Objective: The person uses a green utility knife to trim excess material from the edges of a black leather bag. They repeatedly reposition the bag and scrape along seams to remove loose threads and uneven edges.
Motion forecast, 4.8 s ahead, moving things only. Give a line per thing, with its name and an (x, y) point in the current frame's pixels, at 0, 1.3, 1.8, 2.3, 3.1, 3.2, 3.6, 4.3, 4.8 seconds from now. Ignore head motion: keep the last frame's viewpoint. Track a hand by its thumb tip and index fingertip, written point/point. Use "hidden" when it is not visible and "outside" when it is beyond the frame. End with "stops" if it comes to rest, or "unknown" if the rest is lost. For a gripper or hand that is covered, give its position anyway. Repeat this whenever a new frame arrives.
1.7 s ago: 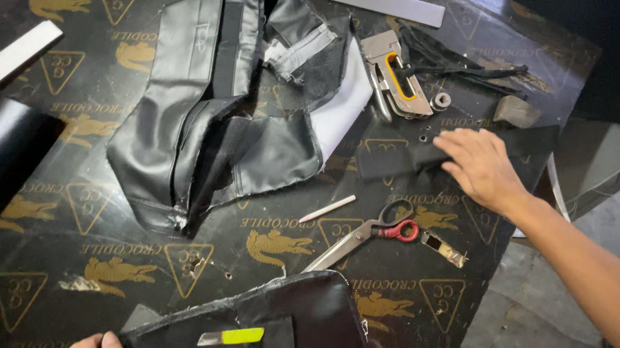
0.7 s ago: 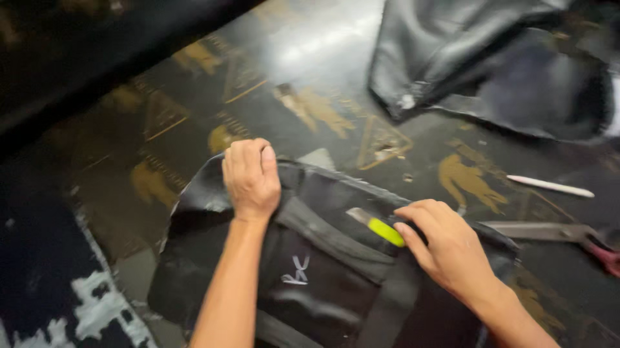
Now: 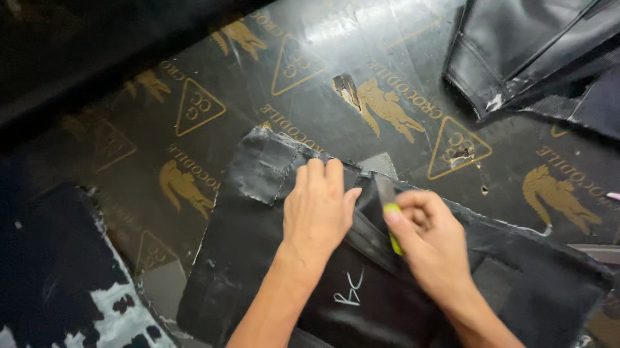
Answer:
green utility knife: (391, 213) (388, 209) (391, 203) (361, 218) (366, 233) (369, 235) (367, 224) (382, 215) (377, 209)
black leather bag panel marked BC: (373, 280) (270, 197) (267, 200) (291, 205) (315, 207) (317, 207) (324, 206) (338, 200) (339, 192)
left hand: (355, 198)/(336, 181) (336, 163)/(331, 158) (326, 168)/(319, 173) (319, 180)/(316, 179) (328, 179)/(328, 177) (330, 178)/(330, 177) (338, 178)/(338, 177) (349, 166)/(348, 165) (352, 159)/(351, 158)
right hand: (393, 214)/(398, 204) (385, 208)/(410, 191) (384, 205)/(407, 190) (357, 219)/(363, 193) (371, 232)/(370, 206) (371, 231)/(372, 205) (374, 221)/(368, 196) (388, 213)/(383, 187) (380, 203)/(377, 177)

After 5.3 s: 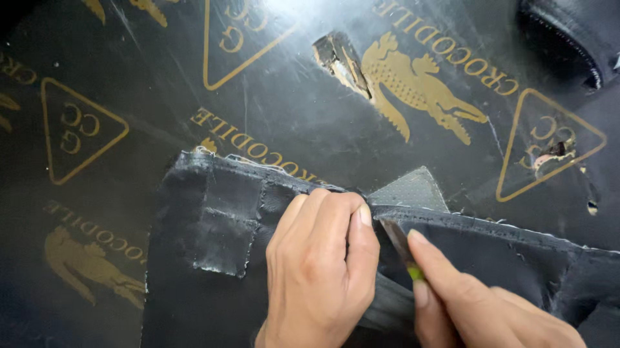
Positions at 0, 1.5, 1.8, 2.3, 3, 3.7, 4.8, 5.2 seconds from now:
green utility knife: (412, 269) (397, 242) (397, 244) (416, 260) (396, 254) (414, 261) (476, 246) (460, 220)
black leather bag panel marked BC: (368, 295) (380, 297) (382, 294) (383, 304) (381, 310) (390, 321) outside outside
left hand: (362, 212)/(362, 208) (367, 201)/(364, 199) (365, 201)/(362, 196) (362, 203)/(360, 203) (363, 208)/(362, 205) (364, 216)/(362, 215) (381, 228)/(380, 231) (409, 248)/(393, 243)
right hand: (434, 276)/(423, 237) (408, 255)/(409, 215) (409, 260)/(409, 222) (432, 272)/(431, 230) (415, 279)/(411, 239) (428, 276)/(427, 230) (485, 264)/(481, 225) (433, 246)/(436, 230)

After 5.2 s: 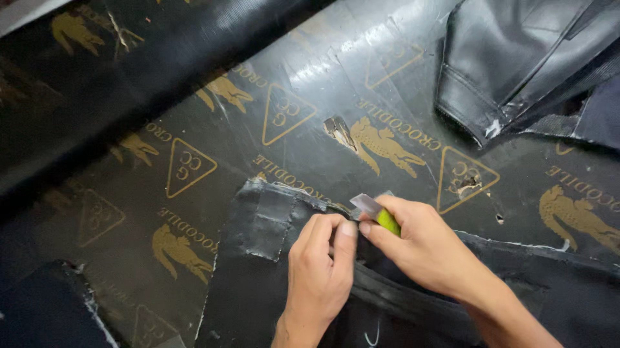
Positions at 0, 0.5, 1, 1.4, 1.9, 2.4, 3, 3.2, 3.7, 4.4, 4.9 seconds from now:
green utility knife: (381, 216) (384, 207) (376, 232) (364, 251) (368, 255) (374, 246) (373, 243) (372, 243) (385, 247) (374, 239) (409, 245)
black leather bag panel marked BC: (387, 304) (391, 303) (378, 318) (372, 336) (377, 341) (384, 343) (390, 342) (392, 343) (399, 345) (400, 345) outside
left hand: (349, 226)/(342, 225) (344, 212)/(345, 214) (343, 213)/(343, 218) (344, 218)/(345, 224) (347, 218)/(347, 224) (352, 216)/(353, 221) (356, 215)/(356, 219) (357, 214)/(356, 218) (357, 214)/(357, 218) (359, 214)/(359, 218) (358, 224)/(358, 224)
right hand: (365, 228)/(370, 223) (370, 214)/(374, 210) (383, 244)/(379, 224) (369, 266)/(368, 232) (375, 279)/(370, 241) (376, 257)/(376, 224) (376, 256)/(376, 222) (377, 259)/(376, 222) (387, 259)/(387, 225) (378, 251)/(377, 217) (412, 258)/(412, 225)

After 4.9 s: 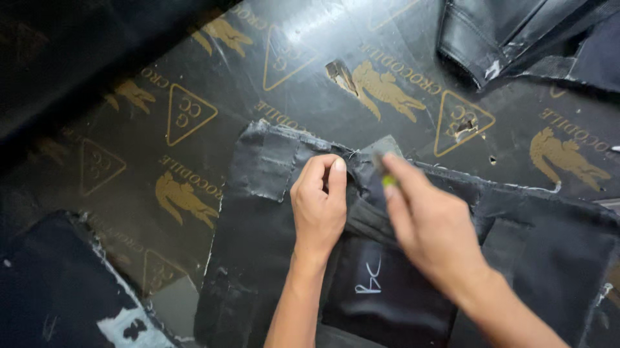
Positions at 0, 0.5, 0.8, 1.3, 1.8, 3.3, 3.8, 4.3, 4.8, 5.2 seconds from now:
green utility knife: (387, 179) (389, 162) (398, 156) (379, 170) (388, 183) (394, 197) (397, 212) (395, 206) (378, 214) (409, 175)
black leather bag panel marked BC: (383, 270) (395, 276) (402, 280) (397, 278) (393, 281) (401, 292) (403, 295) (414, 304) (410, 303) (397, 286)
left hand: (340, 162)/(340, 164) (347, 180)/(345, 181) (370, 168)/(354, 186) (355, 162)/(352, 170) (354, 171)/(354, 177) (347, 184)/(349, 190) (348, 188)/(350, 190) (357, 229)/(353, 231) (367, 244)/(365, 254) (355, 284)/(334, 279)
right hand: (389, 190)/(390, 160) (371, 174)/(382, 171) (378, 167)/(382, 171) (386, 177)/(382, 167) (391, 187)/(380, 162) (398, 202)/(388, 182) (400, 218)/(389, 201) (407, 214)/(400, 193) (401, 220)/(378, 206) (436, 173)/(424, 158)

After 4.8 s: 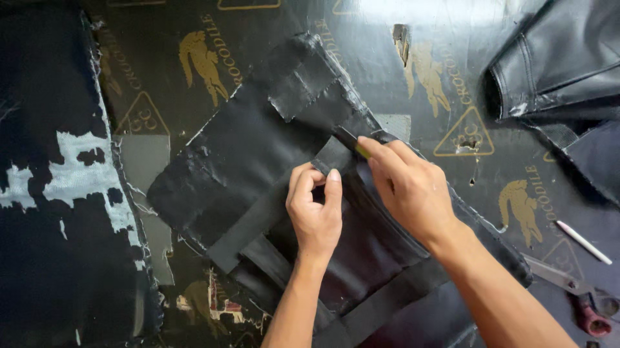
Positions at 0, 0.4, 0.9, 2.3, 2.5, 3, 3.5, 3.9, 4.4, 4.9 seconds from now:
green utility knife: (359, 147) (398, 135) (401, 181) (377, 242) (378, 246) (361, 262) (352, 273) (358, 265) (390, 287) (383, 234)
black leather bag panel marked BC: (341, 232) (339, 215) (339, 224) (301, 192) (302, 203) (302, 219) (297, 205) (297, 210) (296, 206) (299, 195)
left hand: (335, 172)/(327, 180) (307, 198)/(293, 186) (251, 260)/(217, 242) (357, 255)/(349, 252) (352, 256)/(344, 254) (351, 256)/(343, 253) (350, 256)/(343, 254) (348, 257)/(340, 255) (350, 252)/(342, 250) (353, 242)/(341, 238)
right hand: (373, 162)/(364, 139) (418, 143)/(417, 127) (414, 180)/(415, 176) (373, 253)/(385, 233) (372, 256)/(393, 229) (358, 272)/(381, 239) (348, 285)/(365, 257) (350, 279)/(372, 252) (378, 299)/(402, 275) (376, 241)/(391, 227)

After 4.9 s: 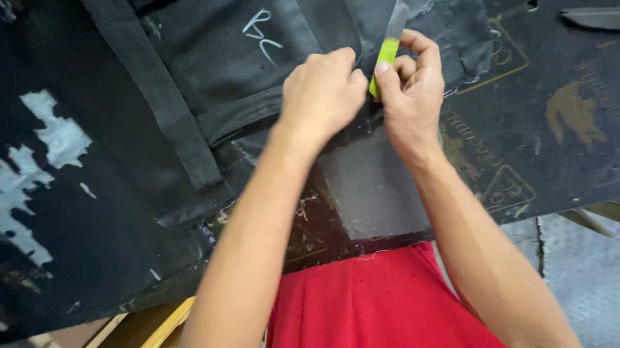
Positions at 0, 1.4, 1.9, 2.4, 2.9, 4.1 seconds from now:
green utility knife: (388, 50) (401, 53) (359, 78) (369, 109) (358, 101) (368, 85)
left hand: (356, 76)/(343, 81) (355, 59)/(348, 50) (344, 64)/(335, 72) (344, 61)/(336, 71) (343, 60)/(335, 72) (340, 64)/(331, 76)
right hand: (382, 62)/(396, 37) (398, 66)/(407, 36) (363, 92)/(369, 44) (372, 125)/(372, 79) (358, 113)/(360, 68) (371, 104)/(376, 59)

